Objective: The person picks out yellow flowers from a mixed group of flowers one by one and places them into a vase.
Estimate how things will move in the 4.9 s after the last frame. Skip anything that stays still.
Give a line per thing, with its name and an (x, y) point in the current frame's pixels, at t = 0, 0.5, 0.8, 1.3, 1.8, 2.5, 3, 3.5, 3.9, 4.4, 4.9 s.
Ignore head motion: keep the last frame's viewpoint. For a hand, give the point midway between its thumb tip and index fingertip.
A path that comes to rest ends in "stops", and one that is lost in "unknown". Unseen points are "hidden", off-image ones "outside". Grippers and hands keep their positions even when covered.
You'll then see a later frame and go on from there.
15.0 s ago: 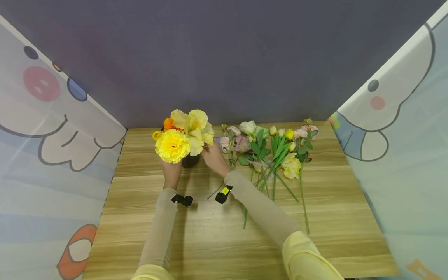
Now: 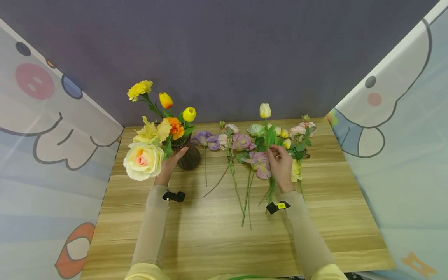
cream-yellow tulip: (265, 111) (288, 99) (301, 100) (286, 87) (228, 86) (213, 99) stops
right hand: (270, 148) (260, 136) (254, 126) (232, 112) (198, 121) (188, 135) (207, 147) (237, 160) (247, 164) (271, 166) (279, 172)

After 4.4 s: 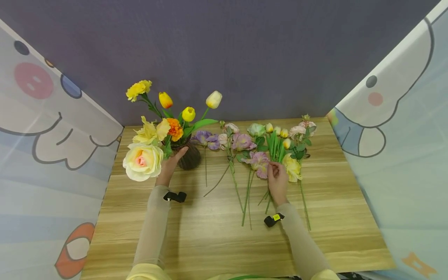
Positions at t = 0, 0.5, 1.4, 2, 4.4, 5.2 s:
cream-yellow tulip: (287, 143) (287, 143) (285, 143) (289, 131) (223, 95) (210, 109)
right hand: (271, 166) (279, 172) (278, 171) (275, 164) (195, 126) (195, 124)

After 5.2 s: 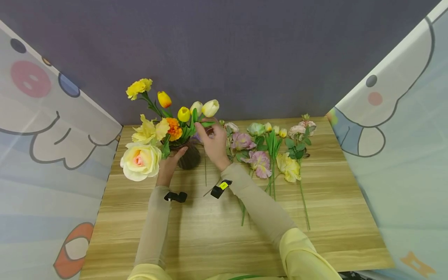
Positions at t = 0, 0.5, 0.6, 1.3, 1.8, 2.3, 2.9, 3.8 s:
cream-yellow tulip: (210, 108) (200, 112) stops
cream-yellow tulip: (283, 133) (283, 133) (283, 133) (283, 133) (283, 133) (283, 133) (283, 133) (290, 118)
right hand: (195, 123) (192, 131) (196, 134) (240, 152) (265, 159) (274, 166) (275, 169) (279, 159)

